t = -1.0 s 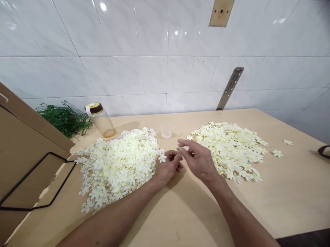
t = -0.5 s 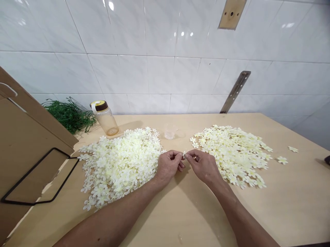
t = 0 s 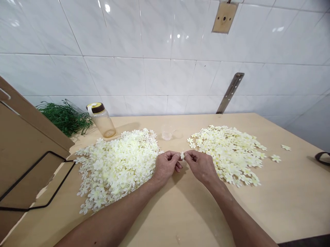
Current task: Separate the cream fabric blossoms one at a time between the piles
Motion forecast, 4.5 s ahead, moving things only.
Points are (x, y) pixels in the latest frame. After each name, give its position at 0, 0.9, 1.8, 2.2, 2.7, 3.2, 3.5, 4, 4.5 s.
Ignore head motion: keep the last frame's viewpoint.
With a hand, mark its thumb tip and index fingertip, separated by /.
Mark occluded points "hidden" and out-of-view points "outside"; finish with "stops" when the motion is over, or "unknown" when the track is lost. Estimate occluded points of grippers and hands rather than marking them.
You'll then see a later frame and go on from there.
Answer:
right hand: (187, 155)/(185, 161) (186, 155)/(184, 159) (187, 156)/(184, 159) (187, 155)/(183, 158) (186, 153)/(185, 156) (186, 153)/(185, 158) (192, 149)/(193, 155) (184, 148)/(182, 149) (183, 153)/(181, 158)

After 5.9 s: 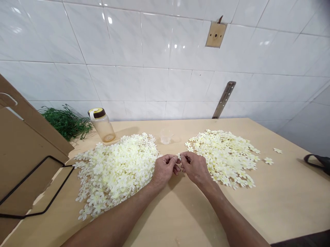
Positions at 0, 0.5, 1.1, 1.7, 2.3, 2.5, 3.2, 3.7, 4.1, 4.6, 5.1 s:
cream fabric blossom: hidden hidden (182, 155) (158, 157) hidden hidden hidden hidden hidden hidden hidden
right hand: (182, 156)/(180, 162) (182, 157)/(180, 161) (185, 155)/(184, 160) (171, 161)/(168, 153) (181, 157)/(180, 161) (181, 157)/(179, 161) (183, 159)/(179, 164) (182, 159)/(180, 166) (184, 158)/(182, 159) (186, 154)/(186, 158) (179, 152)/(176, 148)

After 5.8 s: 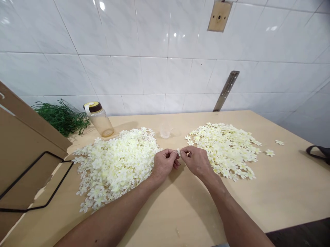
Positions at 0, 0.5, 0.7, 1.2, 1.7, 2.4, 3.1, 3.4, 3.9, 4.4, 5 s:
cream fabric blossom: hidden hidden hidden (182, 149) (184, 142) hidden hidden hidden hidden hidden hidden
right hand: (183, 153)/(181, 157) (183, 152)/(181, 155) (182, 152)/(179, 153) (183, 147)/(183, 153) (187, 144)/(185, 143) (182, 151)/(180, 155) stops

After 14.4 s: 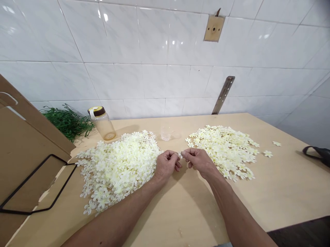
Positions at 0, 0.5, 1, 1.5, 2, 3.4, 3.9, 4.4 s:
right hand: (182, 152)/(184, 158) (183, 151)/(184, 157) (181, 152)/(185, 160) (183, 150)/(184, 155) (181, 151)/(181, 151) (178, 152)/(181, 161) (178, 155)/(182, 163) (181, 152)/(182, 160)

